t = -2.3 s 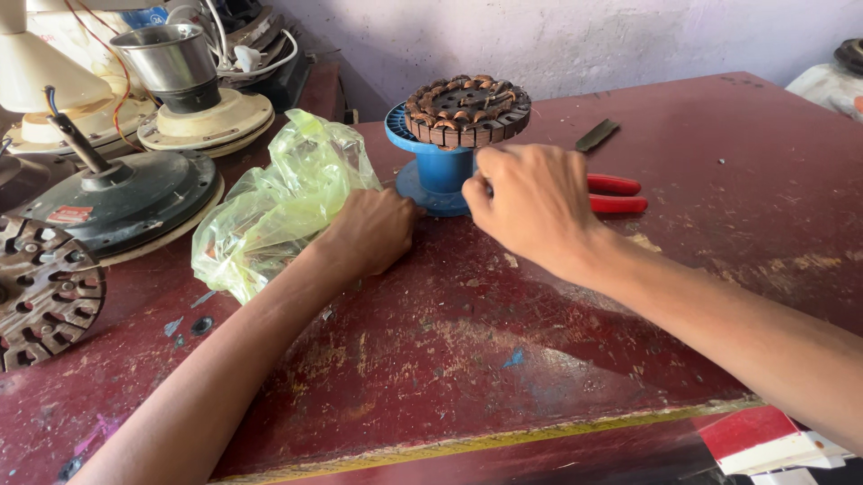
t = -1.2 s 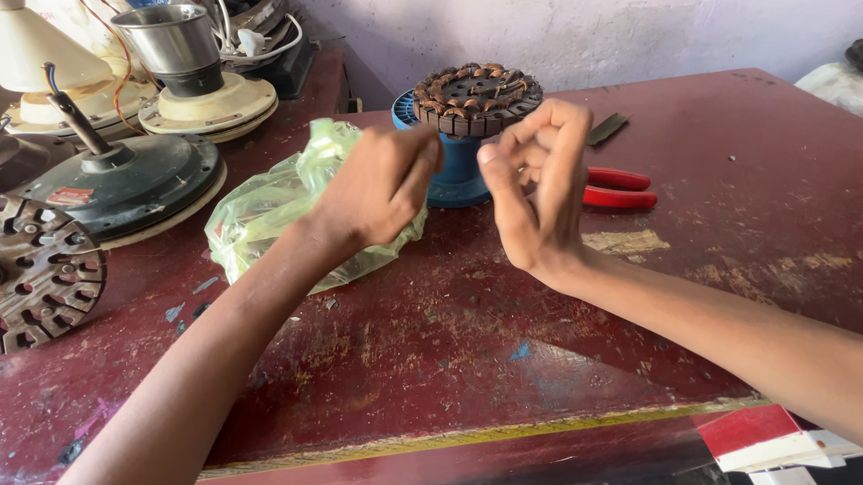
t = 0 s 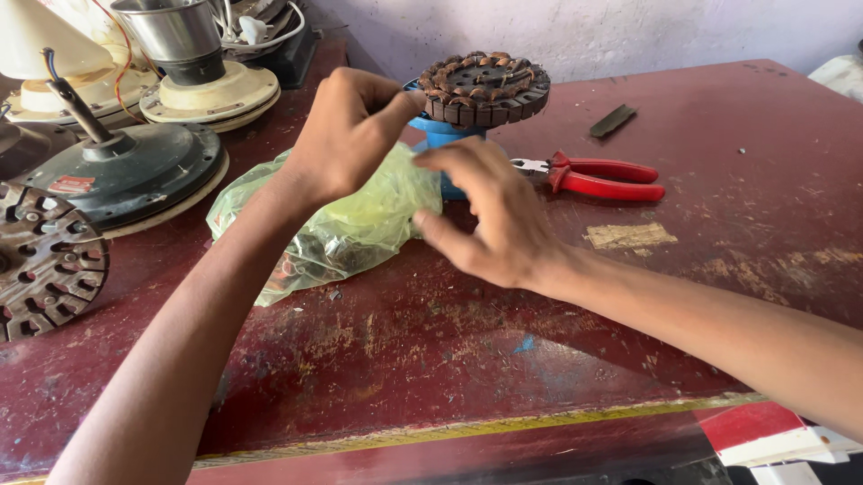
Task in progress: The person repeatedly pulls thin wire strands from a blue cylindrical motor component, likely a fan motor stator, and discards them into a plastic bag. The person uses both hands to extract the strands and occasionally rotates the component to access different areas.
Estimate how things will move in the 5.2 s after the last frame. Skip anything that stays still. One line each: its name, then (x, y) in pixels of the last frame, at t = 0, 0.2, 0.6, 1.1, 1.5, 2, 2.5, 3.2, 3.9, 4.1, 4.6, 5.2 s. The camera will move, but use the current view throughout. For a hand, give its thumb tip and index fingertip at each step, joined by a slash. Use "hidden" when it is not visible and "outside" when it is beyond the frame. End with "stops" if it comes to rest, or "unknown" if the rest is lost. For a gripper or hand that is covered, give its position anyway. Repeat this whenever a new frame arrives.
green plastic bag: (337, 222) (334, 219) (339, 222) (327, 242) (322, 241) (321, 235) (343, 231) (343, 229) (343, 241) (356, 228) (313, 216) (313, 216)
left hand: (417, 94)/(399, 139) (386, 54)/(369, 97) (380, 148)/(353, 147) (405, 137)/(376, 129) (393, 182)/(364, 215) (393, 186)/(378, 201) (422, 125)/(405, 152) (404, 184)/(390, 186) (387, 191)/(366, 202) (398, 141)/(391, 144) (406, 165)/(416, 166) (442, 99)/(448, 81)
right hand: (419, 219)/(424, 168) (415, 270)/(398, 233) (415, 259)/(403, 200) (408, 319)/(371, 321) (422, 287)/(405, 282) (406, 288)/(409, 237) (442, 210)/(447, 201) (441, 203)/(448, 219) (451, 186)/(466, 201) (494, 140)/(509, 152) (480, 148)/(485, 159) (472, 149)/(467, 133)

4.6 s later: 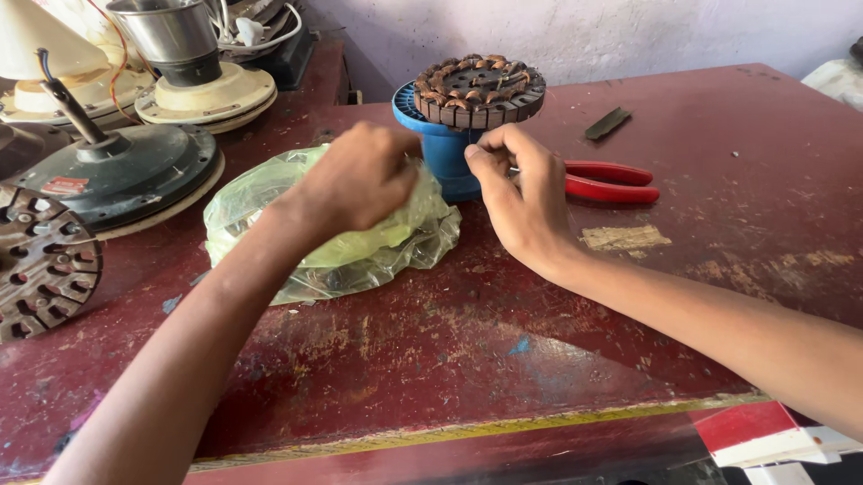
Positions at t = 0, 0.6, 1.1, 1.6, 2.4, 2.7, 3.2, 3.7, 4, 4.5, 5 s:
thin wire strand: (469, 141) (451, 132) (452, 150) (455, 158) (458, 161) (464, 163) (469, 190) (483, 193) (488, 191) (468, 141) (440, 139)
left hand: (400, 167)/(410, 169) (433, 104)/(440, 86) (443, 152)/(457, 188) (451, 167)/(459, 199) (443, 155)/(470, 182) (453, 163)/(473, 196) (463, 201)/(443, 233) (473, 213)/(448, 239) (476, 207)/(456, 235) (453, 164)/(471, 167) (428, 138)/(466, 159)
right hand: (472, 151)/(477, 163) (463, 153)/(458, 137) (458, 149)/(452, 130) (461, 148)/(455, 135) (476, 167)/(467, 173) (479, 169)/(472, 174) (480, 177)/(471, 177) (495, 134)/(490, 151) (504, 134)/(497, 153) (482, 122)/(477, 121) (463, 143)/(451, 128)

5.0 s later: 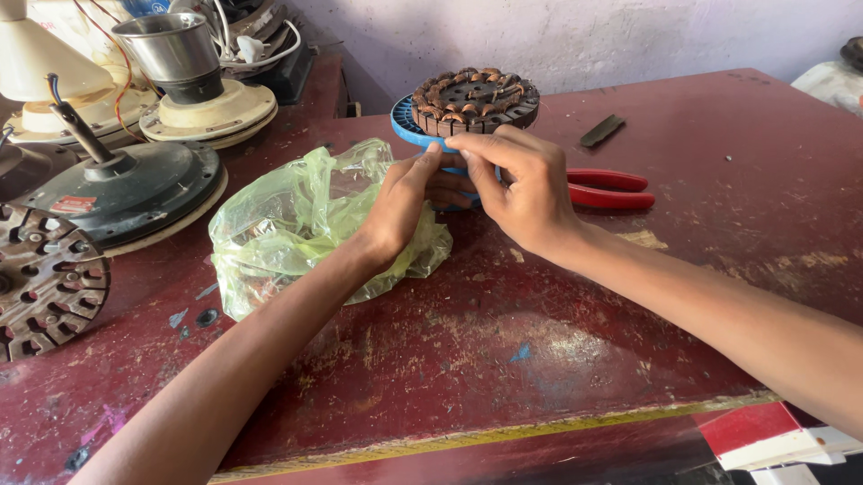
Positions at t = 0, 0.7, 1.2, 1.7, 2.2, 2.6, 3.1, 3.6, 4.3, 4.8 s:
thin wire strand: (444, 147) (456, 149) (446, 152) (450, 160) (444, 183) (453, 184) (470, 192) (482, 204) (442, 158) (454, 187)
left hand: (432, 145)/(468, 165) (448, 144)/(468, 142) (441, 144)/(459, 128) (451, 152)/(467, 135) (444, 160)/(457, 178) (453, 172)/(460, 193) (473, 205)/(467, 228) (475, 229)/(469, 236) (425, 152)/(464, 176) (451, 170)/(462, 186)
right hand: (468, 150)/(455, 135) (465, 171)/(454, 155) (452, 176)/(443, 158) (455, 183)/(449, 175) (451, 210)/(446, 207) (458, 192)/(472, 208) (467, 170)/(458, 182) (491, 169)/(479, 174) (464, 170)/(453, 156) (452, 230)/(453, 218)

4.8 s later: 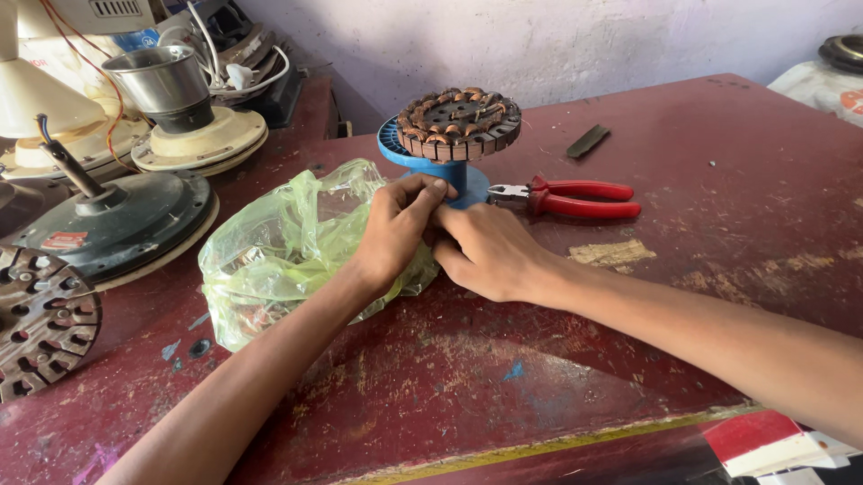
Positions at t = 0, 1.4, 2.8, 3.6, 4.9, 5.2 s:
thin wire strand: (442, 201) (467, 196) (490, 204) (506, 209) (444, 186) (454, 185)
left hand: (438, 183)/(451, 199) (436, 212)/(460, 186) (478, 214)/(486, 258) (499, 227)/(504, 265) (432, 154)/(470, 168) (442, 156)/(464, 173)
right hand: (442, 245)/(443, 232) (482, 164)/(468, 179) (499, 147)/(491, 165) (516, 126)/(504, 139) (455, 209)/(444, 207) (456, 219)/(448, 217)

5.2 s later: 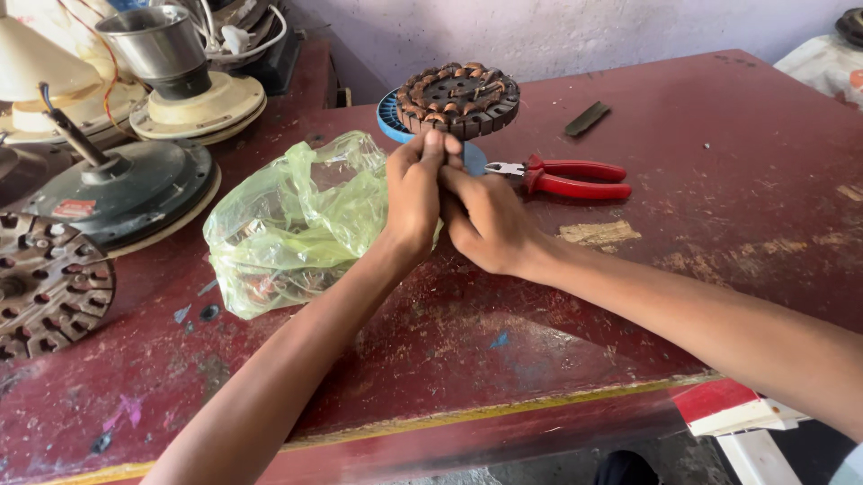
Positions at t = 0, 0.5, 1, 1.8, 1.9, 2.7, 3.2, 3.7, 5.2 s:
thin wire strand: (442, 160) (442, 172) (453, 148) (472, 162) (472, 162) (451, 149) (443, 156) (448, 172) (472, 151)
left hand: (432, 131)/(453, 149) (426, 145)/(447, 166) (445, 150)/(452, 186) (459, 166)/(470, 183) (458, 169)/(469, 185) (432, 138)/(458, 153) (438, 136)/(454, 144) (446, 152)/(453, 167) (458, 160)/(471, 179)
right hand: (443, 194)/(435, 192) (456, 189)/(463, 210) (463, 136)/(453, 161) (486, 152)/(477, 151) (485, 149)/(473, 148) (453, 171)/(443, 161) (456, 181)/(444, 174) (455, 208)/(446, 200) (485, 131)/(480, 138)

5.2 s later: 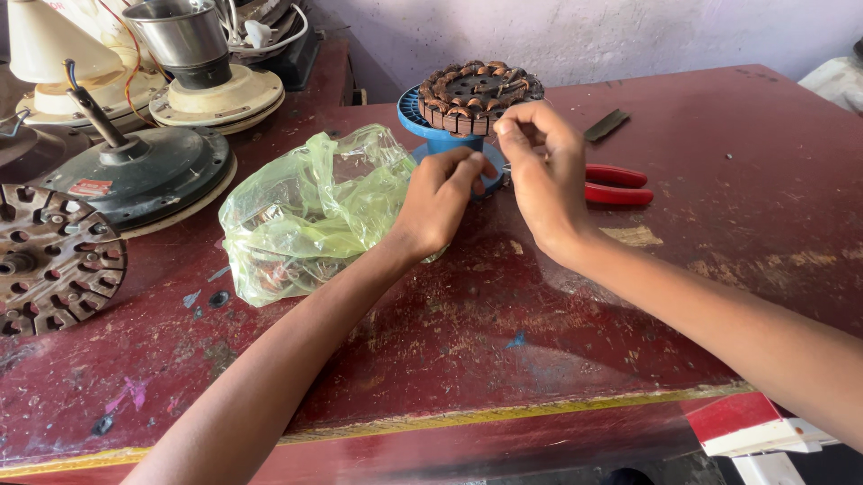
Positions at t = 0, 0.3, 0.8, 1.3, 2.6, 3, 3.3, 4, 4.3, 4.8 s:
thin wire strand: (489, 147) (485, 138) (452, 139) (445, 167) (493, 165) (499, 157) (454, 141) (457, 171) (472, 164) (486, 169)
left hand: (475, 155)/(486, 176) (462, 142)/(482, 163) (451, 142)/(468, 168) (431, 164)/(463, 163) (492, 173)/(492, 197) (492, 175)/(497, 198) (438, 126)/(481, 155) (457, 149)/(472, 160) (466, 150)/(468, 167) (484, 182)/(483, 195)
right hand: (504, 127)/(498, 134) (526, 114)/(514, 123) (466, 146)/(448, 133) (459, 188)/(444, 174) (498, 145)/(487, 148) (510, 131)/(498, 128) (472, 153)/(459, 148) (464, 210)/(451, 203) (477, 194)/(492, 207) (489, 154)/(480, 167)

